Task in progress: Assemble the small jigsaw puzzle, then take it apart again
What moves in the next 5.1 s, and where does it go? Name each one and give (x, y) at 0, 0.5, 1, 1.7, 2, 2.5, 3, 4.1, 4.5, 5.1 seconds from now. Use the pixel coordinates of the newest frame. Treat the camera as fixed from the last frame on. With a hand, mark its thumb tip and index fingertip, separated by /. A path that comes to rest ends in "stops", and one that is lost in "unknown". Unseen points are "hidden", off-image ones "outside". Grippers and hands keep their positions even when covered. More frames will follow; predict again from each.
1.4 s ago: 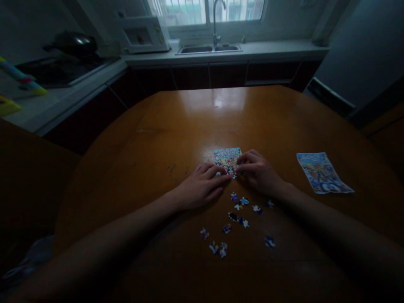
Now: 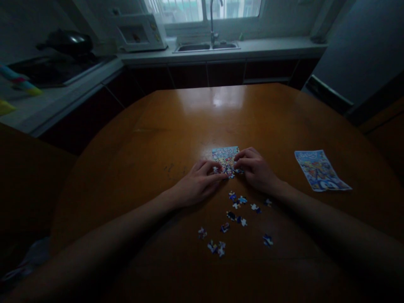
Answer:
dark blue and white jigsaw piece: (268, 240) (268, 240) (268, 240) (268, 240) (268, 240) (266, 240) hidden (243, 164) (239, 167) (235, 174)
left hand: (219, 184)/(229, 178) (218, 185)/(231, 177) (219, 185)/(230, 178) (220, 184)/(230, 177) (220, 184)/(230, 176) (219, 182)/(226, 170) (220, 183)/(227, 171) (218, 183)/(227, 167) (218, 185)/(230, 176) (219, 185)/(230, 177)
right hand: (244, 166)/(235, 171) (238, 172)/(232, 179) (238, 172)/(232, 179) (246, 162)/(237, 160) (261, 206)/(253, 208) (274, 241)/(266, 239) (272, 241)/(262, 246) (243, 167)/(241, 162) (242, 170)/(237, 165) (240, 176)/(237, 176)

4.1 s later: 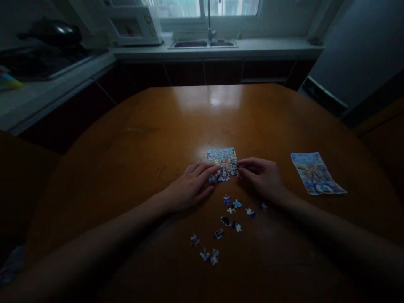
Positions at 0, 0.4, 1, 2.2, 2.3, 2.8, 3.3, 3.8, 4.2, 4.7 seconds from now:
dark blue and white jigsaw piece: (238, 167) (235, 170) (230, 177) stops
left hand: (212, 187)/(222, 170) (213, 188)/(226, 179) (214, 189)/(225, 180) (214, 188)/(226, 180) (214, 188)/(226, 180) (213, 188)/(225, 180) (213, 188)/(225, 180) (213, 188)/(224, 177) (213, 187)/(221, 169) (206, 177)/(213, 178)
right hand: (238, 170)/(236, 164) (237, 173)/(232, 168) (235, 179)/(232, 179) (240, 176)/(233, 179) (239, 178)/(231, 181) (249, 166)/(240, 169) (241, 174)/(232, 180) (243, 169)/(234, 173) (240, 173)/(233, 179) (242, 171)/(235, 175)

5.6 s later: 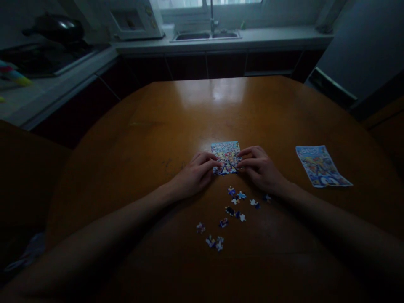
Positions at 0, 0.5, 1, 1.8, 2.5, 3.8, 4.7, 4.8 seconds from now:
pale blue and purple jigsaw piece: (220, 243) (220, 243) (220, 243) (220, 243) (224, 248) (240, 167) stops
right hand: (244, 166)/(236, 170) (249, 162)/(241, 165) (249, 163)/(239, 162) (223, 238)/(219, 238) (234, 245)/(239, 252) (245, 170)/(239, 170) stops

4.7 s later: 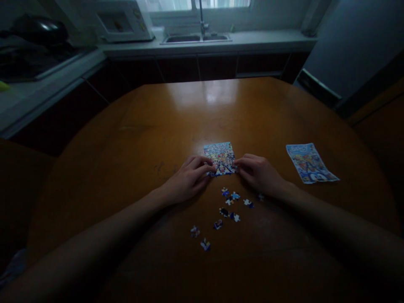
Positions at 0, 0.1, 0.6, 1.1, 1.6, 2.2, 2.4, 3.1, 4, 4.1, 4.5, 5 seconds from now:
left hand: (209, 177)/(217, 172) (209, 177)/(217, 173) (209, 177)/(217, 172) (208, 178)/(217, 173) (209, 177)/(217, 172) (204, 172)/(215, 167) (205, 174)/(217, 170) (207, 176)/(218, 171) (206, 174)/(217, 169) (203, 171)/(214, 167) (201, 170)/(207, 174) (202, 170)/(208, 171)
right hand: (240, 169)/(233, 168) (241, 169)/(234, 169) (240, 172)/(235, 174) (244, 169)/(238, 174) (244, 168)/(236, 174) (243, 169)/(235, 175) (243, 170)/(236, 175) (245, 164)/(237, 167) (248, 162)/(239, 165) (248, 162)/(240, 165) stops

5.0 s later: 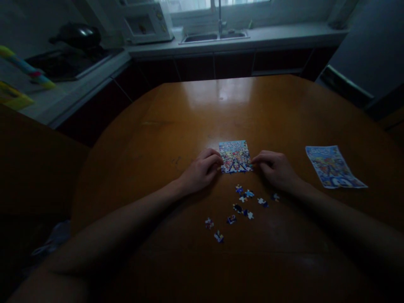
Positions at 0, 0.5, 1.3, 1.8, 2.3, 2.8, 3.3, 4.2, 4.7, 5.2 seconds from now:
pink and purple jigsaw piece: (209, 222) (209, 222) (211, 219) (225, 175) (226, 170) (227, 173) (224, 173) (234, 179) (235, 180) (233, 183)
left hand: (216, 166)/(222, 167) (219, 212)/(224, 219) (217, 223)/(221, 235) (223, 181)/(226, 177) (226, 174)/(226, 169) (226, 175)/(225, 171) (225, 177)/(223, 172) (231, 185)/(235, 177) (231, 186)/(231, 181) (232, 191)/(233, 190)
right hand: (261, 163)/(252, 166) (261, 161)/(252, 164) (260, 161)/(252, 163) (261, 160)/(252, 162) (261, 161)/(252, 162) (261, 161)/(252, 162) (261, 161)/(252, 163) (238, 184)/(238, 182) (237, 188)/(238, 180) (236, 191)/(237, 186)

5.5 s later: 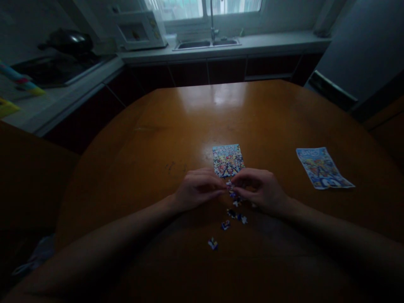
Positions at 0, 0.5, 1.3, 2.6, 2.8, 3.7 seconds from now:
pink and purple jigsaw piece: (229, 185) (244, 176) (243, 175) hidden hidden hidden
left hand: (224, 192)/(225, 190) (215, 172)/(218, 173) (216, 174)/(218, 175) (216, 173)/(217, 174) (216, 173)/(218, 174) (214, 170)/(216, 171)
right hand: (234, 188)/(234, 186) (246, 177)/(246, 176) (246, 177)/(246, 177) (236, 191)/(230, 196) (236, 191)/(229, 194) (240, 191)/(232, 192)

